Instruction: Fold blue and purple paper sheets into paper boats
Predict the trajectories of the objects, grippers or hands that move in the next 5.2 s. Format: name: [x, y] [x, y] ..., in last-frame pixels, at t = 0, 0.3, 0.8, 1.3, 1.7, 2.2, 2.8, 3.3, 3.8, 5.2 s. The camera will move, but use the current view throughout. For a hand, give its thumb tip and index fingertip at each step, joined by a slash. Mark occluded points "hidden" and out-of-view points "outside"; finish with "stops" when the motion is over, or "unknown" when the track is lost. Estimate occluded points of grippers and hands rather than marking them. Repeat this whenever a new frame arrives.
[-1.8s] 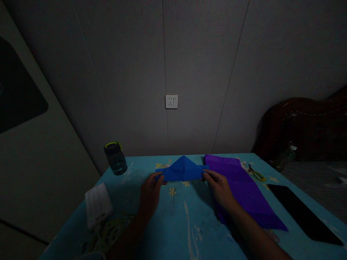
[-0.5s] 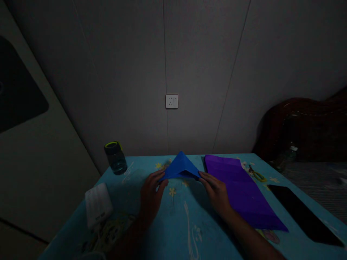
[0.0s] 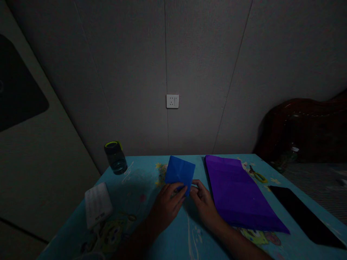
blue folded paper: [180, 174] [179, 174] [174, 185] [177, 192] [183, 197] [188, 199] [186, 189] [184, 185] [185, 181] [185, 187]
left hand: [182, 198]/[188, 187] [180, 196]/[186, 186] [173, 183]/[165, 172] [176, 188]/[171, 175] [181, 193]/[182, 182] [183, 196]/[185, 185] [177, 187]/[176, 179] [176, 189]/[175, 192] [177, 190]/[179, 184] [181, 197]/[180, 189]
right hand: [190, 187]/[186, 185] [190, 185]/[186, 182] [186, 191]/[186, 195] [191, 205]/[185, 187] [193, 194]/[189, 193] [194, 184]/[196, 180] [196, 181]/[195, 182] [197, 182]/[196, 182] [197, 187]/[194, 183] [194, 189]/[193, 185]

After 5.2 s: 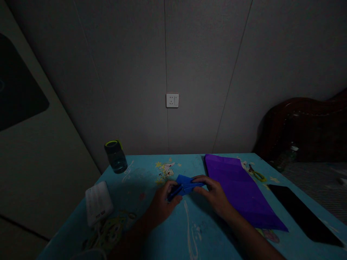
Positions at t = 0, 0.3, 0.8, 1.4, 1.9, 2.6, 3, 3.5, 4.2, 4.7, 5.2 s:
blue folded paper: [185, 186] [185, 195] [180, 190] [184, 184] [182, 187] [184, 183] [185, 185] [184, 185] [183, 197] [185, 197] [186, 183]
left hand: [181, 195]/[179, 188] [183, 196]/[183, 191] [176, 186]/[179, 191] [179, 192]/[178, 177] [185, 199]/[181, 177] [174, 185]/[176, 173] [178, 188]/[180, 178] [182, 191]/[180, 180] [183, 195]/[182, 196] [179, 191]/[179, 188] [168, 182]/[169, 177]
right hand: [193, 187]/[192, 183] [192, 192]/[192, 178] [189, 190]/[188, 192] [188, 189]/[193, 193] [186, 196]/[186, 188] [198, 187]/[191, 186] [199, 187]/[191, 188] [187, 189]/[192, 175] [185, 199]/[184, 194] [191, 194]/[191, 191] [203, 179]/[203, 176]

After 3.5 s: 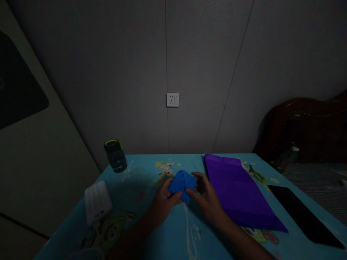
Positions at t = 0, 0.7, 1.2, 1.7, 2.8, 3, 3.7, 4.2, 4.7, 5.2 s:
blue folded paper: [183, 185] [183, 197] [185, 197] [185, 183] [175, 198] [177, 193] [184, 188] [185, 186] [187, 182] [187, 183]
left hand: [182, 191]/[179, 180] [182, 195]/[181, 195] [179, 190]/[178, 188] [167, 181]/[168, 177] unknown
right hand: [187, 189]/[191, 175] [184, 199]/[183, 194] [190, 194]/[190, 191] [203, 179]/[203, 176] [191, 190]/[188, 182] [188, 193]/[183, 184] [185, 195]/[182, 190] [185, 195]/[182, 188] [185, 194]/[183, 188] [184, 193]/[182, 195]

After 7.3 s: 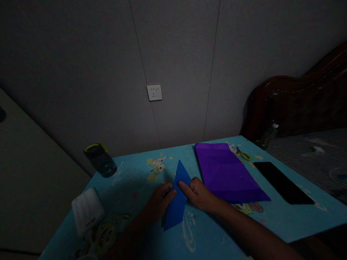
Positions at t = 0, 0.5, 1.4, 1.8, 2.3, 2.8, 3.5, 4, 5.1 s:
blue folded paper: [177, 196] [178, 198] [176, 205] [174, 189] [176, 188] [173, 189] [164, 182] [160, 173] [142, 161]
left hand: [177, 191]/[175, 197] [177, 193]/[173, 200] [177, 195]/[177, 202] [174, 188]/[176, 182] [172, 186]/[172, 172] unknown
right hand: [178, 183]/[192, 198] [182, 179]/[190, 193] [189, 166]/[187, 177] [188, 165]/[183, 162] [177, 182]/[175, 173] [173, 189]/[176, 177] [172, 197]/[171, 186] [175, 190]/[172, 189] [155, 170]/[152, 164]

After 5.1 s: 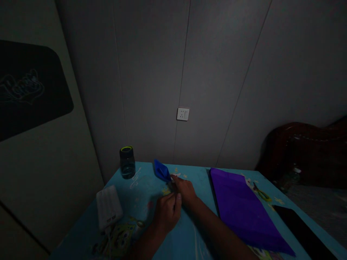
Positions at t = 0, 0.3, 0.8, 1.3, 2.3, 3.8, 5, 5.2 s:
purple paper sheet: [243, 208] [243, 208] [243, 208] [244, 206] [203, 212] [195, 201] [195, 219] [195, 221]
left hand: [178, 195]/[181, 208] [181, 197]/[181, 211] [185, 203]/[184, 218] [189, 203]/[189, 215] [182, 195]/[182, 189] [180, 190]/[177, 185] [181, 208]/[188, 205] [186, 214]/[192, 209]
right hand: [173, 184]/[170, 177] [192, 191]/[187, 186] [213, 198]/[217, 196] [221, 197]/[221, 203] [215, 190]/[214, 180] [210, 193]/[208, 181] [201, 212]/[192, 204] [195, 227]/[191, 212]

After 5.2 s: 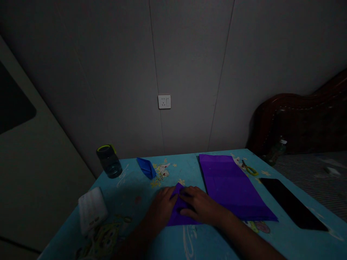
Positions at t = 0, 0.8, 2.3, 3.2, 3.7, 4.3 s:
purple paper sheet: [182, 207] [181, 205] [181, 202] [178, 190] stops
left hand: [174, 202]/[180, 196] [182, 228]/[182, 208] [174, 207]/[176, 191] [171, 187]/[171, 179] [172, 188]/[173, 179] [173, 191]/[175, 181]
right hand: [180, 214]/[178, 200] [193, 228]/[181, 205] [190, 200]/[185, 190] [194, 180]/[191, 175] [195, 177]/[195, 166] [195, 177]/[193, 171]

